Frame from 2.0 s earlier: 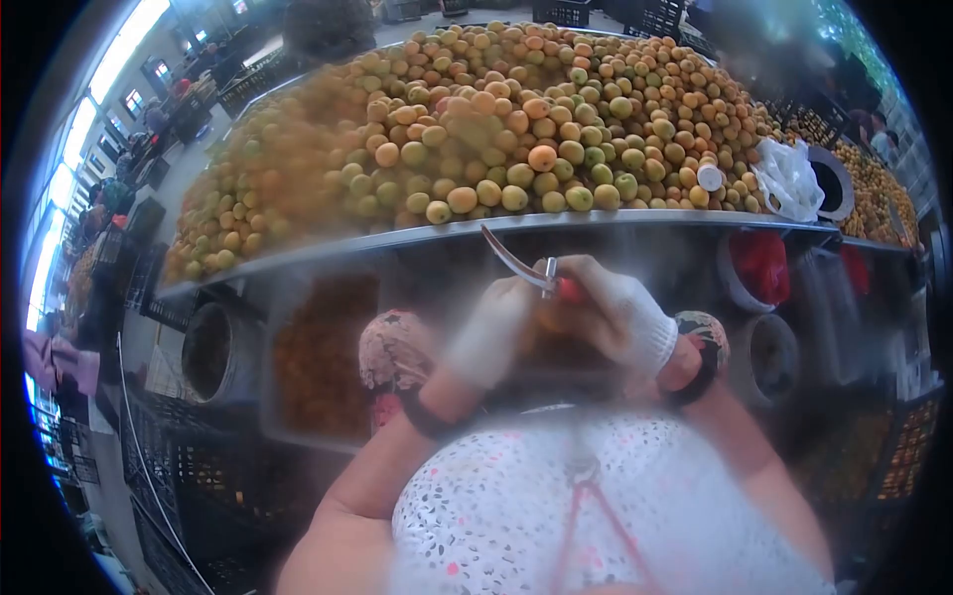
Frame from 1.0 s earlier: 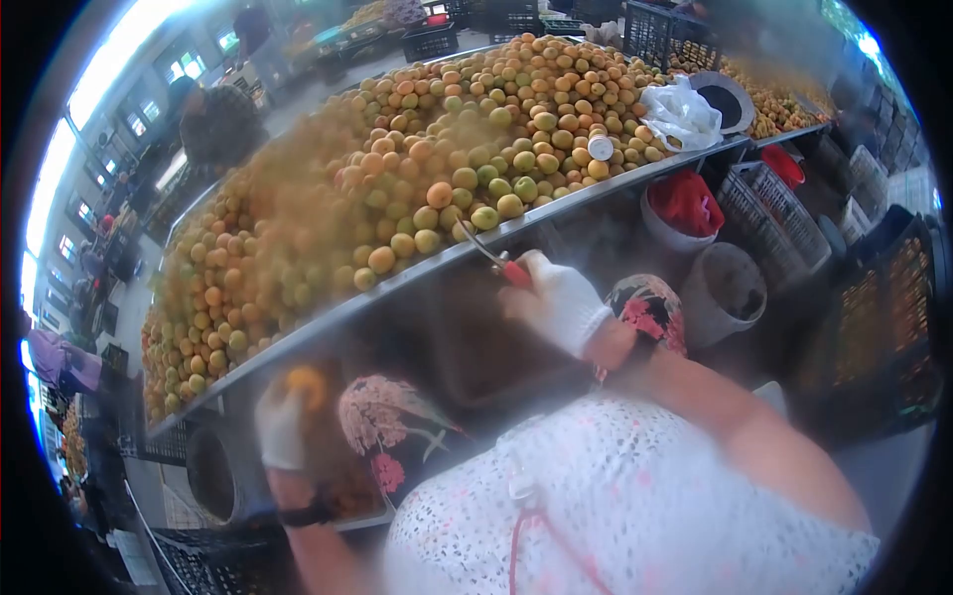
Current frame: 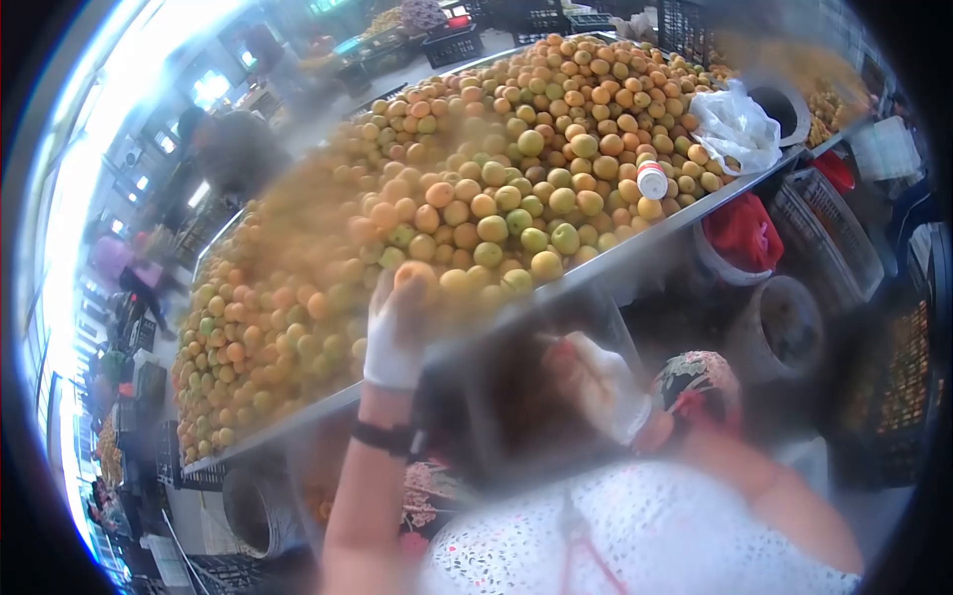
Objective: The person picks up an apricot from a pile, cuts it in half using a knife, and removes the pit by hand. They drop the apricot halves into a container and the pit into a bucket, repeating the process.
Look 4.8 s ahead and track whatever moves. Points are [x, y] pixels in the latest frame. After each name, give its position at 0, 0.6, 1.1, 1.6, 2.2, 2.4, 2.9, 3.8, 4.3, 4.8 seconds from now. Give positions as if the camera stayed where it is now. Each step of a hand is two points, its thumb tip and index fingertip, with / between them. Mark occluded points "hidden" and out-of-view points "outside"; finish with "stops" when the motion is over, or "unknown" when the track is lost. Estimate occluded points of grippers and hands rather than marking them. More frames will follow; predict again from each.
red-handled curved knife: [554, 344] [487, 473] [487, 428] [503, 433] [516, 461] [514, 447] [517, 415] [520, 410] [528, 446] [491, 473]
apricot: [415, 281] [459, 491] [467, 450] [460, 437] [458, 465] [469, 461] [485, 405] [489, 406] hidden hidden
left hand: [418, 281]/[424, 264] [483, 525]/[468, 449] [477, 477]/[465, 420] [471, 471]/[459, 391] [476, 490]/[452, 426] [479, 482]/[465, 416] [442, 418]/[489, 384] [442, 407]/[499, 386] [494, 463]/[517, 412] [495, 407]/[545, 394]
right hand: [557, 356]/[551, 360] [495, 501]/[506, 480] [485, 463]/[501, 451] [511, 458]/[519, 457] [522, 492]/[532, 473] [521, 477]/[537, 457] [523, 447]/[542, 431] [524, 445]/[536, 426] [535, 482]/[543, 454] [528, 470]/[539, 456]

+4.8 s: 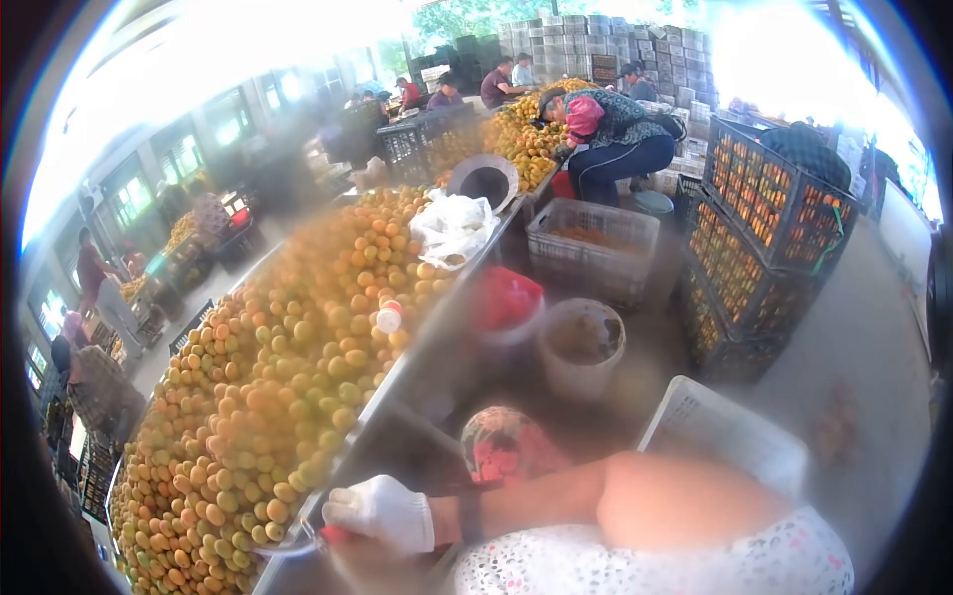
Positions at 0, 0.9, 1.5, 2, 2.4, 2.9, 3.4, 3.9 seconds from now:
red-handled curved knife: [317, 535] [337, 490] [326, 500] [323, 535] [317, 526] [351, 485] [353, 462] [357, 444]
apricot: hidden [350, 535] [360, 543] [378, 577] [345, 561] hidden hidden hidden
left hand: [323, 512]/[351, 492] [357, 542]/[355, 520] [328, 520]/[342, 513] [345, 545]/[353, 544] [345, 567]/[344, 566] outside [256, 424]/[237, 403] [243, 426]/[235, 414]
right hand: [336, 527]/[340, 518] [342, 503]/[338, 517] [350, 526]/[344, 502] [368, 548]/[355, 532] [336, 551]/[333, 539] [366, 496]/[364, 484] [367, 474]/[364, 466] [362, 457]/[358, 450]

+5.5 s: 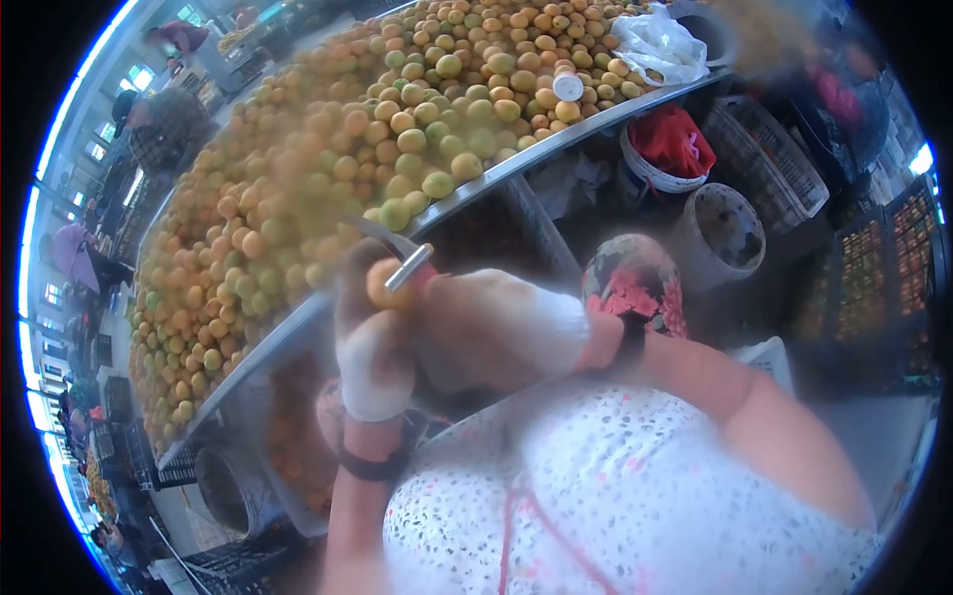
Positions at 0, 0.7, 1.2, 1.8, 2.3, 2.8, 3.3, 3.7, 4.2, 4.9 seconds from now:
red-handled curved knife: [412, 268] [441, 300] [449, 291] [441, 285] [450, 286] [450, 284] [460, 262] [476, 229] [399, 255] [434, 233]
apricot: [390, 284] [375, 295] [391, 273] [391, 258] [405, 262] [412, 257] [401, 268] hidden hidden [424, 305]
left hand: [403, 312]/[386, 241] [382, 323]/[374, 245] [381, 290]/[388, 225] [336, 268]/[408, 236] [366, 283]/[411, 248] [369, 244]/[425, 244] [341, 269]/[406, 257] [448, 321]/[453, 244] [410, 283]/[438, 253] [384, 276]/[422, 263]
right hand: [435, 277]/[450, 328] [468, 339]/[477, 323] [468, 304]/[461, 305] [458, 317]/[473, 302] [458, 321]/[472, 306] [460, 312]/[468, 295] [448, 338]/[455, 310] [464, 272]/[473, 260] [423, 274]/[441, 265] [439, 282]/[440, 267]

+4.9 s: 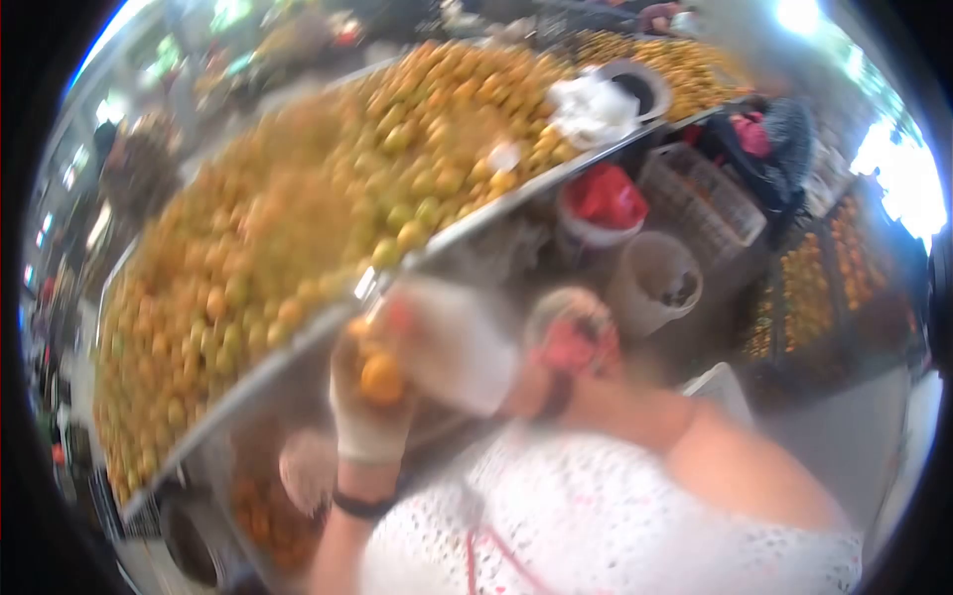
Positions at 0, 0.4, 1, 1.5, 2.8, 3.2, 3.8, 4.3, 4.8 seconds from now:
red-handled curved knife: [381, 297] [470, 259] [497, 320] [495, 276] [439, 303] [406, 279] [322, 358] [353, 368] [368, 346]
apricot: [375, 361] [382, 374] [383, 373] [387, 382] hidden hidden hidden hidden hidden
apricot: hidden hidden hidden hidden hidden hidden [296, 387] [339, 385] [354, 362]
left hand: [340, 336]/[373, 325] [337, 352]/[381, 346] [349, 349]/[363, 312] [361, 352]/[377, 306] [198, 346]/[182, 332] [216, 300]/[208, 288] [309, 412]/[292, 348] [362, 406]/[335, 351] [361, 375]/[343, 335]
right hand: [386, 338]/[387, 326] [412, 309]/[404, 305] [398, 319]/[394, 333] [427, 277]/[442, 319] [398, 336]/[406, 334] [396, 308]/[400, 318] [330, 386]/[329, 378] [361, 392]/[380, 379] [378, 374]/[390, 363]

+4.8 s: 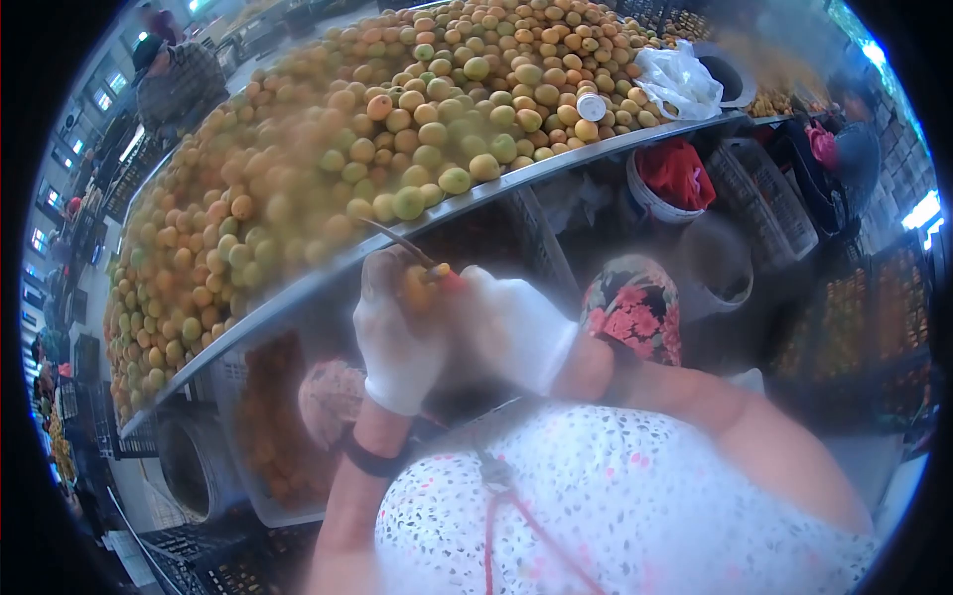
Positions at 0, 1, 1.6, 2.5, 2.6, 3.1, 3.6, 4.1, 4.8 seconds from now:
red-handled curved knife: [439, 274] [469, 287] [469, 279] [479, 269] [477, 272] [480, 262] [502, 220] [529, 171] [541, 194]
apricot: [420, 290] [412, 270] [433, 241] [453, 230] [452, 234] [422, 242] [499, 269] [470, 254] [483, 276]
left hand: [424, 305]/[414, 256] [419, 289]/[399, 227] [395, 225]/[438, 210] [443, 230]/[456, 227] [453, 234]/[453, 227] [396, 232]/[440, 232] [468, 279]/[485, 243] [406, 245]/[453, 246] [420, 261]/[467, 254]
right hand: [447, 307]/[461, 296] [480, 318]/[494, 309] [473, 305]/[488, 295] [475, 297]/[491, 286] [475, 300]/[491, 290] [493, 288]/[507, 281] [498, 265]/[510, 252] [513, 209]/[498, 224] [520, 228]/[503, 209]

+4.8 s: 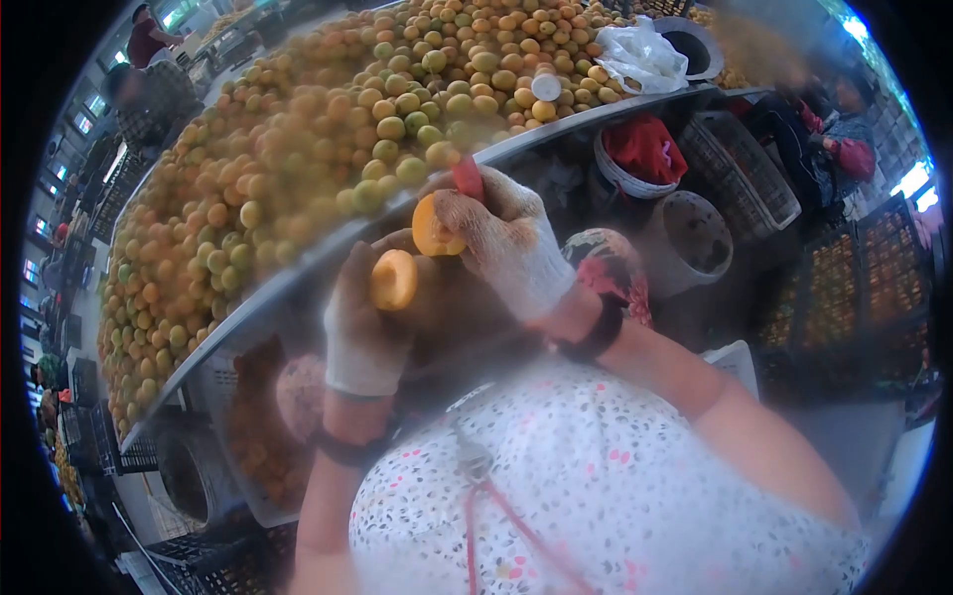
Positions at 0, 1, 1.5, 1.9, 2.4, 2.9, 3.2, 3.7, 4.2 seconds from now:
red-handled curved knife: [462, 168] [390, 297] [461, 219] [540, 170] [596, 233] [610, 204] [591, 199] [548, 216] [576, 203]
apricot: [415, 253] [394, 240] [390, 273] [410, 279] [431, 282] [432, 295] [436, 282] [456, 254] [396, 282]
left hand: [357, 244]/[405, 235] [372, 249]/[393, 230] [362, 261]/[384, 240] [391, 255]/[409, 239] [433, 270]/[421, 218] [447, 297]/[441, 237] [456, 294]/[450, 239] [474, 267]/[469, 231] [406, 269]/[405, 274]
right hand: [441, 202]/[429, 187] [422, 299]/[407, 279] [447, 271]/[455, 254] [480, 225]/[488, 209] [480, 227]/[476, 231] [498, 202]/[502, 250] [511, 179]/[512, 224] [502, 202]/[503, 220] [522, 188]/[519, 213]

